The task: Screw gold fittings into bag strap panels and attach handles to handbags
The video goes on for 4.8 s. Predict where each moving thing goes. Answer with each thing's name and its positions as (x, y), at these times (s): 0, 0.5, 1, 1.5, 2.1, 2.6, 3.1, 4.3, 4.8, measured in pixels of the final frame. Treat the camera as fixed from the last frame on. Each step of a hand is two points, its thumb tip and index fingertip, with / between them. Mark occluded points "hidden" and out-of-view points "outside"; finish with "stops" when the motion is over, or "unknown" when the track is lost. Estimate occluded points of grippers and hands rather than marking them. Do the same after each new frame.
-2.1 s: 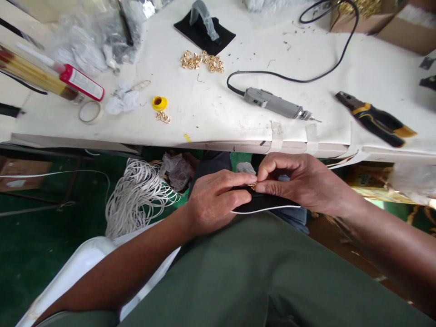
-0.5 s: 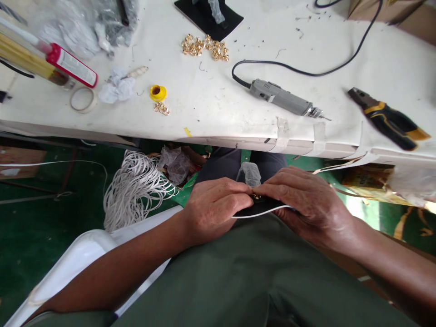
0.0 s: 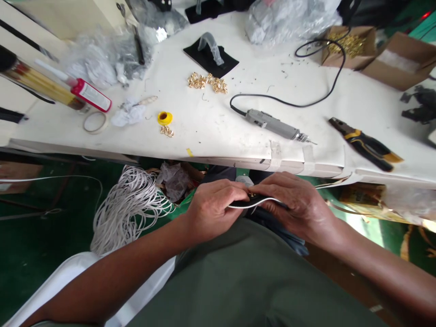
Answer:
beige and black strap panel: (254, 202) (246, 184) (233, 184) (236, 184) (237, 186) (238, 185) stops
left hand: (248, 203)/(250, 204) (239, 176)/(241, 175) (237, 152)/(232, 147) (238, 154)/(235, 144) (239, 157)/(236, 145) (236, 153)/(238, 141) (240, 154)/(240, 148) (244, 158)/(242, 147) (244, 158)/(242, 147)
right hand: (259, 203)/(248, 192) (249, 177)/(246, 177) (240, 148)/(248, 152) (241, 152)/(249, 155) (242, 151)/(247, 152) (241, 150)/(246, 148) (243, 150)/(246, 146) (243, 147)/(244, 142) (263, 129)/(266, 129)

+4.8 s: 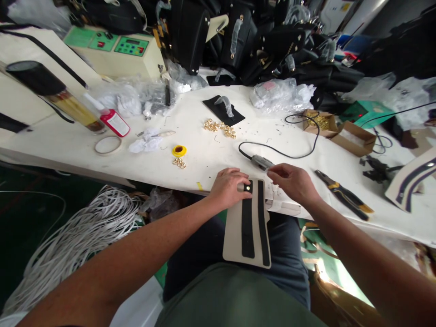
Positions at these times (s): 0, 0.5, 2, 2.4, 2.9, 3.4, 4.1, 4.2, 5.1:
grey electric screwdriver: (270, 168) (283, 155) (288, 159) (287, 159) (285, 159) (285, 156) (297, 160) (297, 160) (292, 161)
right hand: (269, 174)/(270, 173) (282, 162)/(279, 162) (253, 165)/(262, 178) (252, 167)/(260, 179) (249, 168)/(258, 178) (252, 165)/(260, 177) (262, 162)/(268, 177) (262, 163)/(267, 177) unknown

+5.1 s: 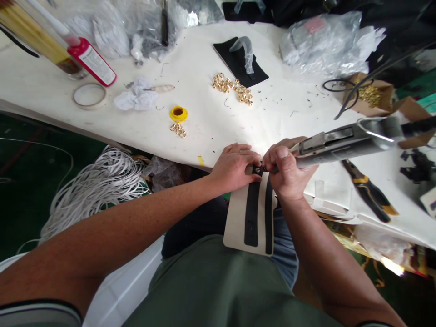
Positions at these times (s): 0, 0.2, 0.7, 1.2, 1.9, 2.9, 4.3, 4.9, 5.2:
beige and black strap panel: (250, 212) (250, 211) (251, 212) (252, 212) (253, 212) (253, 212) (253, 194) (260, 178) (249, 223)
grey electric screwdriver: (339, 145) (337, 145) (332, 144) (336, 143) (328, 143) (331, 139) hidden (305, 159) (305, 159)
left hand: (259, 176)/(259, 169) (259, 177)/(259, 168) (260, 177)/(259, 168) (259, 177)/(259, 168) (259, 178)/(258, 168) (260, 178)/(259, 168) (259, 184)/(255, 169) (261, 190)/(250, 173) (225, 215)/(218, 200)

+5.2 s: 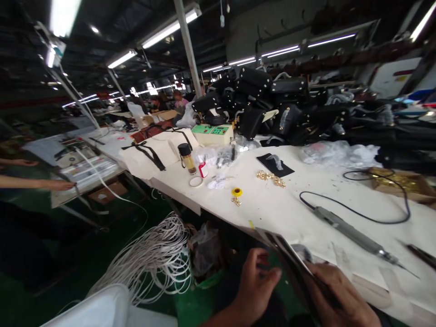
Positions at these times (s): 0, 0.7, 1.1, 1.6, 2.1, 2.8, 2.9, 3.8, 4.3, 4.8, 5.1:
beige and black strap panel: (300, 272) (257, 255) (261, 256) (248, 272) (243, 264) (260, 268) (269, 278) (308, 316) (303, 307) (305, 298) (303, 298)
small gold fitting: hidden hidden hidden hidden (240, 203) (260, 239) (267, 253) (304, 293) (299, 288) stops
left hand: (278, 270)/(270, 258) (261, 262)/(267, 258) (265, 290)/(261, 273) (248, 265)/(245, 264) (243, 261)/(242, 263) (247, 268)/(254, 265) (256, 273)/(263, 270) (300, 313)/(301, 298) (298, 310)/(300, 283) (294, 296)/(299, 285) (293, 295)/(301, 291)
right hand: (307, 284)/(298, 273) (288, 280)/(279, 267) (280, 258)/(277, 267) (244, 205)/(242, 205) (242, 205)/(241, 206) (260, 243)/(261, 242) (269, 259)/(268, 256) (305, 300)/(304, 300) (302, 295)/(298, 291) (311, 314)/(295, 284) (315, 306)/(295, 284)

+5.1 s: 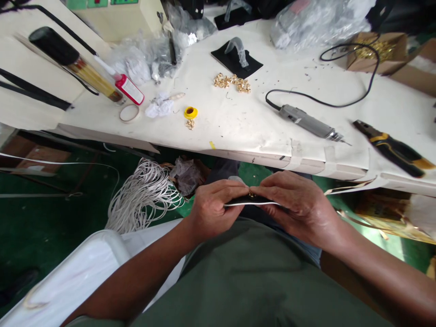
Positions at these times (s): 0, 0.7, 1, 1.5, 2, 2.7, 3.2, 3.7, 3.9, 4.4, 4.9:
beige and black strap panel: (253, 200) (251, 176) (250, 173) (247, 176) (245, 175) (253, 157) (258, 146) (259, 148) (257, 151) (251, 161) (251, 162)
black and yellow pliers: (390, 146) (390, 146) (390, 146) (390, 146) (390, 146) (390, 146) (390, 146) (390, 146) (390, 146) (390, 146) (379, 143)
pinch of small gold screws: hidden hidden hidden hidden hidden hidden hidden hidden (384, 65) (385, 103) (390, 99)
left hand: (245, 199)/(252, 195) (262, 152)/(262, 148) (263, 149)/(262, 145) (259, 149)/(262, 134) (259, 144)/(261, 140) (255, 144)/(258, 139) (250, 146)/(254, 140) (251, 145)/(255, 139) (255, 144)/(257, 138) (259, 142)/(259, 138) (261, 141)/(261, 137)
right hand: (263, 203)/(245, 193) (267, 145)/(287, 147) (267, 143)/(281, 145) (267, 142)/(275, 144) (265, 140)/(266, 143) (390, 64)/(379, 74) (360, 54)/(362, 53) (379, 43)/(379, 46) (383, 70)/(377, 73) (385, 112)/(382, 106) (367, 143)/(368, 137)

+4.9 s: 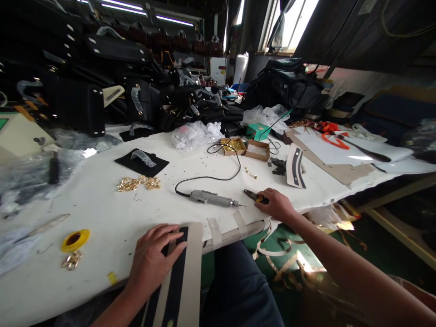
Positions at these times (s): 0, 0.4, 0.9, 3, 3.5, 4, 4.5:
beige and black strap panel: (177, 277) (177, 274) (176, 270) (173, 293) (174, 289) (175, 290) (176, 285)
black and yellow pliers: (262, 200) (290, 193) hidden (303, 202) stops
right hand: (257, 203)/(256, 197) (285, 197)/(289, 197) (279, 187)/(280, 185) unknown

